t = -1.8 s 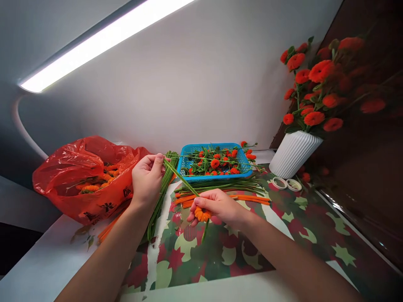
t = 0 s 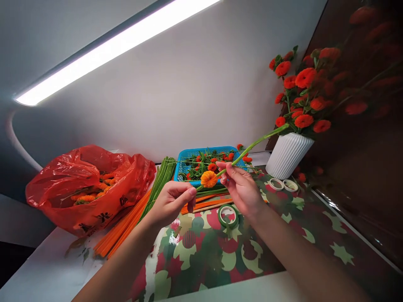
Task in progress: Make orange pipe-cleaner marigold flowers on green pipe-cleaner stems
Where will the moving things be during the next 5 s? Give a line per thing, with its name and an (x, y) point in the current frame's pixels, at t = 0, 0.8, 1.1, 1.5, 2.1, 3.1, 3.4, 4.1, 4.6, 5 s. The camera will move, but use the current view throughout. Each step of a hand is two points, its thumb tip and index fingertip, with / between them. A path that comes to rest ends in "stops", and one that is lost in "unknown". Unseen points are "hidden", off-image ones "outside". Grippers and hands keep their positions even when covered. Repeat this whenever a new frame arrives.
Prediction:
orange pipe-cleaner flower on green stem: (209, 180) (198, 180) (199, 181) (200, 182) (196, 193) (207, 198) (205, 194) (207, 192) (207, 190) (208, 198)
left hand: (197, 189)/(193, 211) (196, 178)/(196, 176) (198, 180)/(196, 181) (199, 183)/(198, 183) (200, 181)/(202, 189) (215, 191)/(214, 203) (212, 190)/(213, 190) (215, 194)/(216, 194) (209, 185)/(213, 184) (215, 188)/(217, 207)
right hand: (225, 165)/(220, 172) (209, 179)/(211, 177) (208, 182)/(214, 184) (210, 183)/(216, 183) (210, 187)/(207, 179) (214, 174)/(209, 181) (213, 173)/(206, 176) (211, 177)/(210, 183) (204, 176)/(203, 180) (209, 178)/(205, 183)

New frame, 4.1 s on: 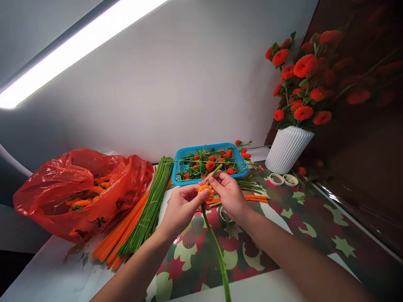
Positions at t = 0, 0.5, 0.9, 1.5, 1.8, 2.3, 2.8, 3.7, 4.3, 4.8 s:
orange pipe-cleaner flower on green stem: (205, 192) (205, 190) (206, 198) (204, 192) (205, 179) (201, 180) (201, 185) (199, 179) (202, 183) (201, 185)
left hand: (214, 193)/(215, 193) (207, 184)/(211, 183) (213, 188)/(216, 206) (212, 189)/(214, 198) (206, 188)/(206, 197) (199, 185)/(200, 189) (197, 188)/(195, 193) (196, 183)/(196, 174) (198, 183)/(198, 180) (195, 184)/(192, 179)
right hand: (208, 176)/(208, 182) (201, 175)/(200, 180) (206, 177)/(202, 183) (209, 172)/(208, 178) (217, 167)/(217, 169) (211, 174)/(217, 177) (209, 179)/(214, 180) (206, 182)/(210, 180) (206, 183)/(214, 178) (209, 181)/(212, 178)

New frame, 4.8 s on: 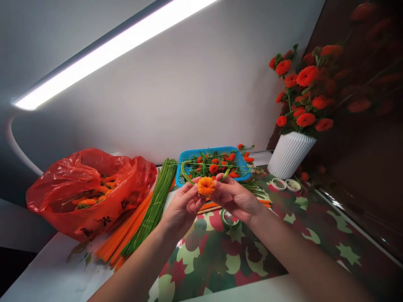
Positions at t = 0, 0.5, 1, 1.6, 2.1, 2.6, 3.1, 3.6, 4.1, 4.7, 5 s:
orange pipe-cleaner flower on green stem: (206, 186) (207, 189) (205, 187) (209, 195) (206, 193) (201, 180) (203, 185) (201, 193) (207, 195) (195, 193) (197, 193)
left hand: (200, 185)/(196, 181) (204, 185)/(207, 182) (209, 192)/(208, 181) (213, 195)/(222, 188) (206, 188)/(212, 196) (203, 185)/(202, 191) (210, 192)/(208, 186) (210, 193)/(207, 189) (205, 190)/(205, 188) (203, 189)/(197, 192) (206, 190)/(205, 189)
right hand: (214, 183)/(217, 180) (214, 188)/(219, 184) (211, 188)/(215, 182) (208, 198)/(210, 192) (211, 183)/(216, 189) (212, 181)/(217, 176) (209, 185)/(207, 184) (210, 191)/(207, 194) (210, 187)/(208, 180) (206, 191)/(205, 195) (209, 185)/(209, 192)

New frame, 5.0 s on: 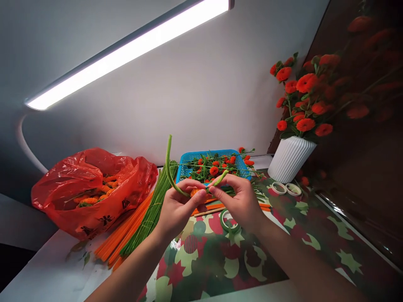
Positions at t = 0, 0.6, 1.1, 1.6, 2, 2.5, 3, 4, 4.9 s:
orange pipe-cleaner flower on green stem: (198, 194) (201, 196) (202, 195) (203, 180) (203, 185) (206, 186) (209, 186) (207, 189) (198, 189)
left hand: (206, 191)/(205, 190) (209, 197)/(209, 196) (212, 195)/(208, 195) (197, 179)/(195, 181) (200, 182)/(198, 187) (207, 188)/(205, 187) (207, 188)/(206, 187) (204, 185)/(205, 189) (194, 178)/(194, 180)
right hand: (209, 187)/(210, 193) (210, 189)/(215, 198) (208, 187)/(212, 194) (215, 176)/(216, 178) (209, 185)/(216, 182) (211, 183)/(215, 181) (212, 183)/(217, 178) (208, 193)/(204, 187) (206, 203)/(220, 213)

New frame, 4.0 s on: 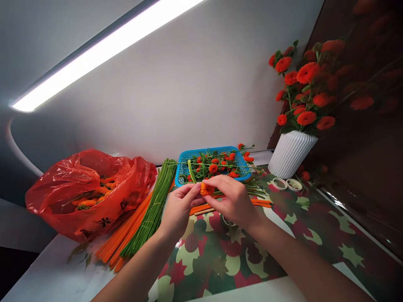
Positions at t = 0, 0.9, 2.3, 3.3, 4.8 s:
orange pipe-cleaner flower on green stem: (205, 189) (196, 188) (194, 191) (192, 181) (200, 183)
left hand: (202, 184)/(203, 188) (191, 177)/(191, 180) (190, 178)/(194, 182) (187, 177)/(188, 175) (198, 184)/(197, 181)
right hand: (207, 192)/(202, 187) (204, 202)/(219, 212) (200, 204)/(213, 219) (211, 187)/(210, 180) (206, 186)/(215, 176)

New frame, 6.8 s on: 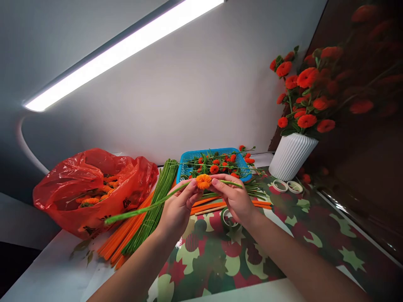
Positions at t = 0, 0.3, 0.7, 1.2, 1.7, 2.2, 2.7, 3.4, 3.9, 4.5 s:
orange pipe-cleaner flower on green stem: (203, 182) (204, 182) (204, 182) (199, 186) (204, 189) (205, 200) (203, 197) (203, 194) (209, 188) (209, 190)
left hand: (197, 181)/(197, 181) (200, 182)/(199, 182) (200, 184)/(198, 183) (204, 185)/(201, 179) (207, 187)/(213, 180) (211, 192)/(209, 202) (206, 190)/(205, 197) (204, 186)/(213, 188) (210, 190)/(221, 184) (207, 191)/(214, 187)
right hand: (211, 180)/(209, 179) (208, 183)/(210, 179) (209, 185)/(211, 182) (204, 196)/(204, 198) (206, 191)/(206, 196) (208, 189)/(207, 182) (205, 193)/(209, 197) (204, 206)/(202, 194) (210, 190)/(209, 193) (212, 194)/(214, 195)

